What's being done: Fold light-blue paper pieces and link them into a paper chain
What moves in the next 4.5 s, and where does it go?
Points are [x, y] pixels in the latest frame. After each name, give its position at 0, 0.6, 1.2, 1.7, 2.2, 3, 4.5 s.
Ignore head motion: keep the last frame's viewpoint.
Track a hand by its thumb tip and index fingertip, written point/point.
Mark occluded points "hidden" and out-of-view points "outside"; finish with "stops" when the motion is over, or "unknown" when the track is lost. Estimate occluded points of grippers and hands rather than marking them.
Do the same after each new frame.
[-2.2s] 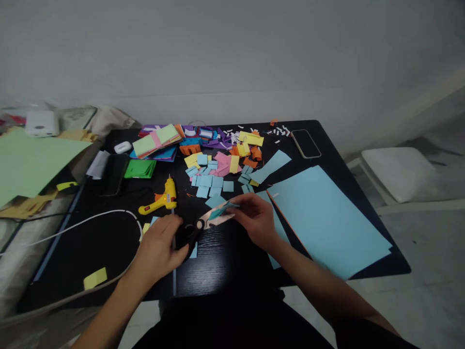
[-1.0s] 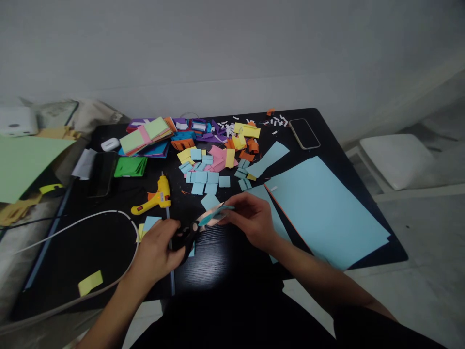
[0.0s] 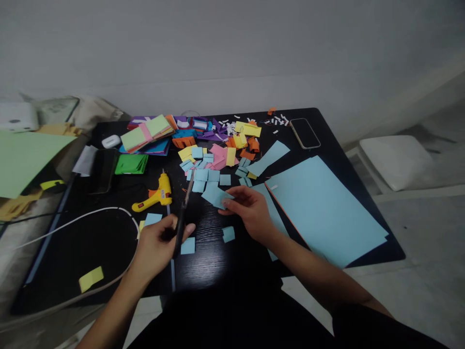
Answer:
black-handled scissors: [184, 207] [177, 183] [182, 200] [186, 220] [197, 222] [200, 223] [198, 226]
light-blue folded paper strip: [219, 198] [213, 197] [215, 208] [222, 197] [219, 199] [216, 200] [219, 204]
left hand: [192, 226]/[181, 236] [213, 207]/[201, 203] [201, 213]/[192, 212] [188, 239]/[174, 242] [193, 240]/[182, 242] [196, 239]/[186, 246] [193, 241]/[187, 251]
right hand: [222, 202]/[226, 195] [218, 207]/[223, 200] [218, 215]/[211, 203] [227, 200]/[226, 193] [223, 198]/[223, 192] [220, 207]/[223, 204] [219, 210]/[222, 207]

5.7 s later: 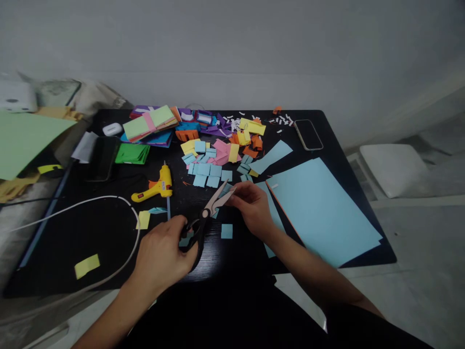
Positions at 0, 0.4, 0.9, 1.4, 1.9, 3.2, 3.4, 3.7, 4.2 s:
black-handled scissors: [206, 213] [204, 212] [205, 211] [206, 211] [206, 210] [204, 206] [195, 200] [186, 192] [195, 185]
light-blue folded paper strip: [227, 192] [228, 190] [228, 189] [226, 188] [226, 188] [227, 190] [227, 190] [220, 199] [215, 208]
left hand: [194, 235]/[184, 237] [192, 235]/[182, 235] [195, 232]/[185, 234] [195, 233]/[186, 233] [197, 231]/[187, 238] [199, 228]/[187, 240] [200, 222]/[188, 234] [207, 211]/[205, 219] [212, 214]/[203, 209]
right hand: [226, 197]/[233, 192] [227, 195]/[234, 187] [228, 193]/[235, 189] [229, 191]/[234, 188] [229, 189]/[235, 188] [229, 189]/[235, 180] [227, 191]/[232, 185] [220, 203]/[225, 201] [218, 207]/[220, 197]

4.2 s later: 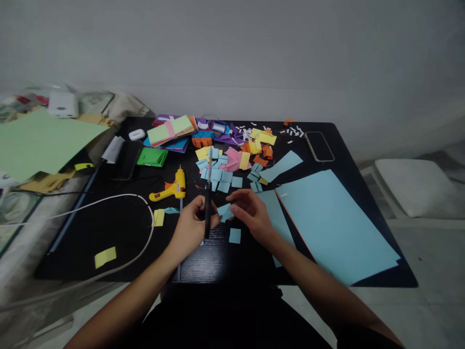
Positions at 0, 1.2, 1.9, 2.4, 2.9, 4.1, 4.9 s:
black-handled scissors: [209, 188] [216, 217] stops
light-blue folded paper strip: [226, 211] [236, 196] stops
left hand: [223, 217]/[214, 212] [208, 236]/[197, 239] [209, 235]/[196, 240] [207, 235]/[197, 237] [208, 235]/[197, 237] [205, 235]/[196, 237] [203, 235]/[196, 238]
right hand: [229, 211]/[231, 201] [239, 196]/[241, 190] stops

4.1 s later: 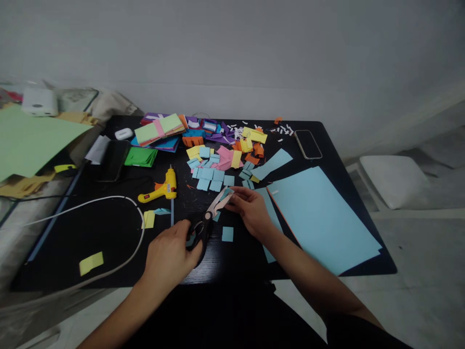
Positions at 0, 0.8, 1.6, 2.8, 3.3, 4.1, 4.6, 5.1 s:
black-handled scissors: [208, 215] [208, 215] [207, 213] [218, 189] stops
light-blue folded paper strip: [227, 195] [227, 196] [228, 195] [220, 197] stops
left hand: [197, 236]/[188, 237] [196, 235]/[188, 239] [195, 233]/[188, 238] [217, 198]/[214, 202] [214, 195]/[211, 192] [216, 202]/[217, 196] [215, 201]/[215, 196] [208, 192]/[213, 195]
right hand: [229, 195]/[229, 189] [229, 194]/[231, 189] [229, 193]/[231, 190] [221, 199]/[226, 194] stops

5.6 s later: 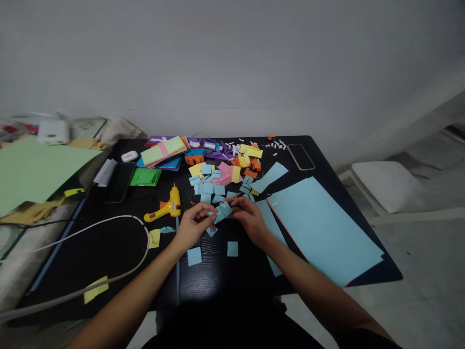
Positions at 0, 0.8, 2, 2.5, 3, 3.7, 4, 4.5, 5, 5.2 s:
yellow hot glue gun: [172, 206] [172, 206] [172, 206] [172, 205] [158, 191] [198, 231] [201, 233] [209, 230] [202, 232] [201, 234]
light-blue folded paper strip: [223, 211] [230, 230] stops
light-blue paper square: [194, 256] [194, 256] [220, 250] [248, 226] [255, 231] hidden hidden hidden hidden hidden
left hand: [218, 216]/[215, 214] [213, 218]/[216, 215] [212, 252]/[212, 253] [161, 214]/[166, 201] [159, 203]/[153, 191] [204, 235]/[202, 241] [208, 237]/[202, 244] [214, 235]/[207, 245] [207, 238]/[190, 254] [207, 241]/[194, 255]
right hand: [231, 212]/[233, 208] [240, 226]/[232, 226] [219, 257]/[215, 245] [249, 230]/[242, 221] [257, 232]/[247, 231] [235, 235]/[229, 231] [233, 231]/[230, 232] stops

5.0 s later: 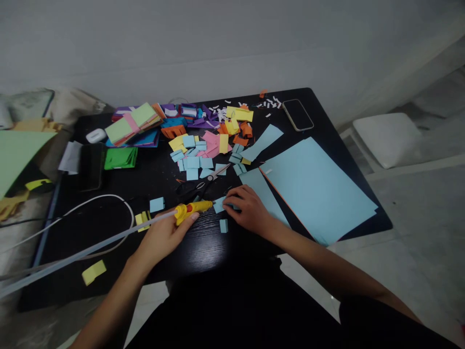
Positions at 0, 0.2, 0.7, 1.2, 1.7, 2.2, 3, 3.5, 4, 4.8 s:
yellow hot glue gun: [189, 209] [188, 211] [198, 214] [184, 219] [153, 189] [157, 187] stops
light-blue paper square: hidden hidden hidden hidden [240, 202] [247, 206] [211, 213] [212, 213] [218, 214] [219, 214]
left hand: [196, 214]/[181, 232] [197, 217]/[186, 232] [205, 219]/[197, 231] [191, 223]/[189, 225] [150, 200]/[149, 190] [164, 196]/[167, 191] [212, 222]/[207, 214] [210, 222]/[203, 214] [218, 224]/[217, 213] [219, 223]/[220, 209]
right hand: [225, 204]/[223, 206] [226, 204]/[222, 206] [228, 203]/[222, 205] [230, 203]/[222, 200] [245, 204]/[238, 192] [251, 206]/[244, 206] [235, 204]/[230, 198] [227, 212]/[224, 203] [221, 218]/[221, 208] [220, 219]/[219, 204]

